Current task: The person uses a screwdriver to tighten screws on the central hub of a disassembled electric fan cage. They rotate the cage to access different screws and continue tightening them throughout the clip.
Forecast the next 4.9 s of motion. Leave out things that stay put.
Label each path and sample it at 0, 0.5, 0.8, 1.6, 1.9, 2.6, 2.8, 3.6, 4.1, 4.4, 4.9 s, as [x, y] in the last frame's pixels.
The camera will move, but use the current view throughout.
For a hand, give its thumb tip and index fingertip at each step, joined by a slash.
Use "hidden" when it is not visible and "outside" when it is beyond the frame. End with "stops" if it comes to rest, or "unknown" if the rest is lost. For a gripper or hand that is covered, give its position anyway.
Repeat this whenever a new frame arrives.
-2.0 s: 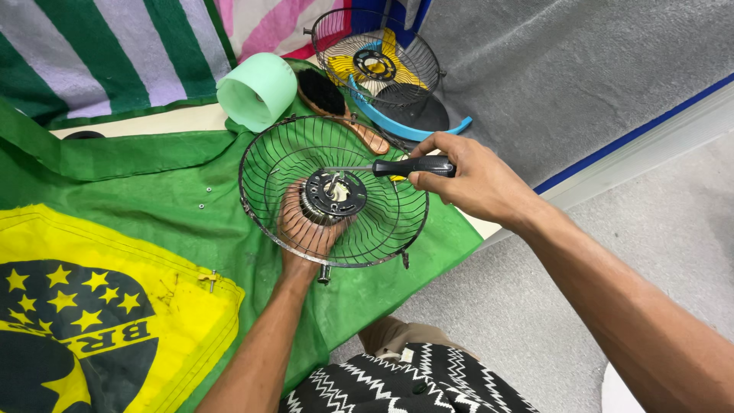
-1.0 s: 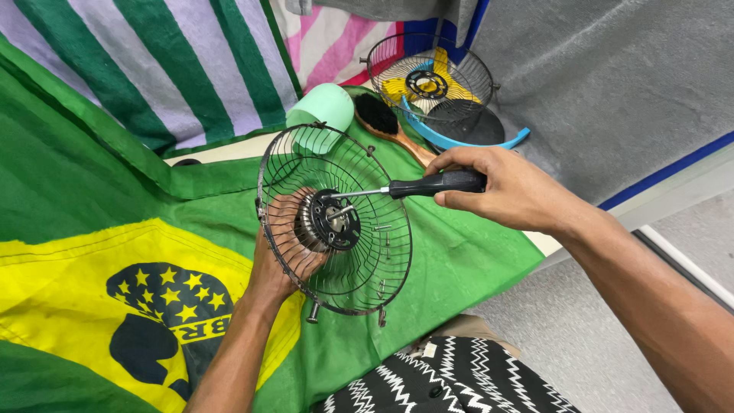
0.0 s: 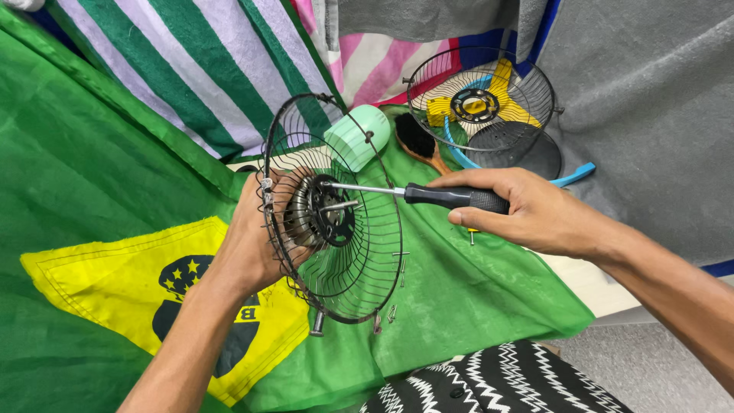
black wire fan cage with motor: [329, 210] [277, 170] [272, 169] [320, 206] [377, 217] [382, 215] [395, 217] [435, 229] [428, 232] stops
black-handled screwdriver: [422, 195] [393, 155] [386, 158] [401, 175] [420, 189] [411, 194] [421, 189] [448, 177] [443, 180] [433, 179] [413, 178]
left hand: [313, 246]/[311, 174] [280, 207]/[238, 142] [261, 210]/[235, 138] [326, 233]/[292, 181] [388, 243]/[351, 204] [396, 248]/[359, 205] [405, 259]/[359, 209] [432, 282]/[414, 213] [396, 280]/[407, 207] [402, 264]/[395, 209] [417, 250]/[409, 205]
right hand: [453, 222]/[430, 193] [435, 178]/[405, 148] [436, 164]/[413, 159] [438, 167]/[443, 181] [430, 191]/[452, 183] [421, 200]/[437, 184] [431, 197]/[449, 178] [454, 183]/[461, 156] [452, 189]/[459, 162] [446, 185]/[443, 155] [431, 177]/[416, 156]

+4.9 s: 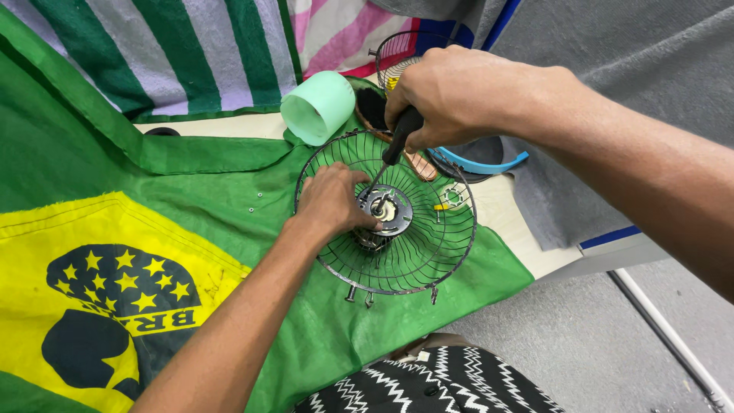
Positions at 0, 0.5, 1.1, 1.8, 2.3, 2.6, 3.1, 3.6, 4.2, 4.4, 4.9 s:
black-handled screwdriver: [393, 150] [392, 155] [375, 154] [386, 159] [378, 163] [387, 161] [390, 161] [381, 158] [384, 155] [400, 157] [397, 161]
left hand: [375, 230]/[364, 181] [371, 233]/[370, 181] [388, 227]/[370, 182] [392, 228]/[374, 179] [392, 225]/[374, 178] [394, 226]/[375, 177] [394, 227]/[379, 178] [394, 225]/[379, 179] [397, 226]/[377, 181] [398, 225]/[380, 179] [401, 224]/[382, 177]
right hand: [416, 150]/[397, 124] [413, 155]/[389, 137] [395, 171]/[377, 155] [403, 175]/[395, 154] [400, 171]/[393, 157] [388, 155]/[407, 148] [416, 171]/[391, 149] [396, 170]/[378, 150] [393, 152]/[404, 138] [401, 149]/[434, 132] [418, 174]/[400, 147]

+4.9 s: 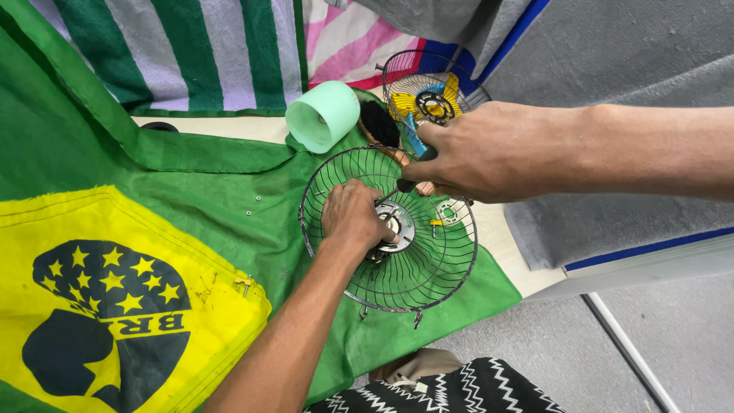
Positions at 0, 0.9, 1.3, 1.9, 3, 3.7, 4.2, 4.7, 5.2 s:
black-handled screwdriver: [407, 184] [399, 174] [402, 183] [401, 185] [416, 186] [412, 181] [399, 196] [422, 193] [420, 204]
right hand: [429, 199]/[410, 171] [405, 185]/[402, 169] [405, 185]/[432, 180] [435, 184]/[394, 173] [428, 201]/[409, 158] [429, 193]/[408, 175] [399, 195]/[422, 196] [448, 203]/[440, 171] [445, 226]/[403, 196]

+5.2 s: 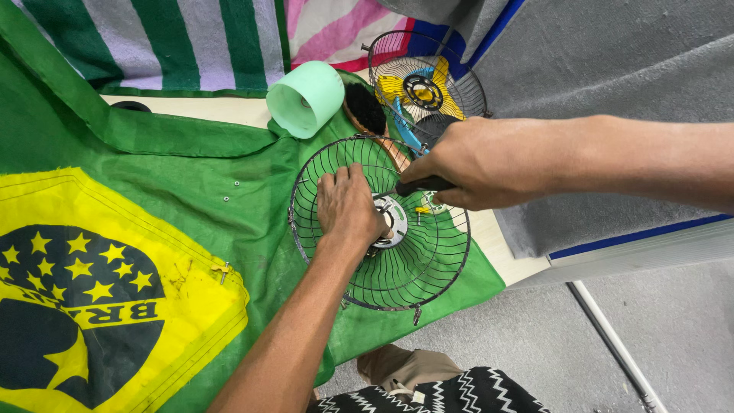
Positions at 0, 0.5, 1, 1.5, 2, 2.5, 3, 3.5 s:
black-handled screwdriver: [411, 187] [400, 172] [393, 176] [394, 169] [400, 172] [428, 190] [469, 208] [470, 230]
left hand: [389, 234]/[356, 174] [389, 229]/[356, 174] [391, 229]/[358, 172] [385, 227]/[357, 173] [387, 228]/[358, 173] [392, 230]/[361, 167] [314, 214]/[312, 205] [316, 219]/[316, 210]
right hand: [436, 209]/[393, 178] [412, 186]/[398, 163] [393, 184]/[399, 186] [392, 156]/[413, 170] [403, 157]/[413, 174] [436, 193]/[433, 206] [479, 218]/[475, 233] [480, 239]/[474, 252]

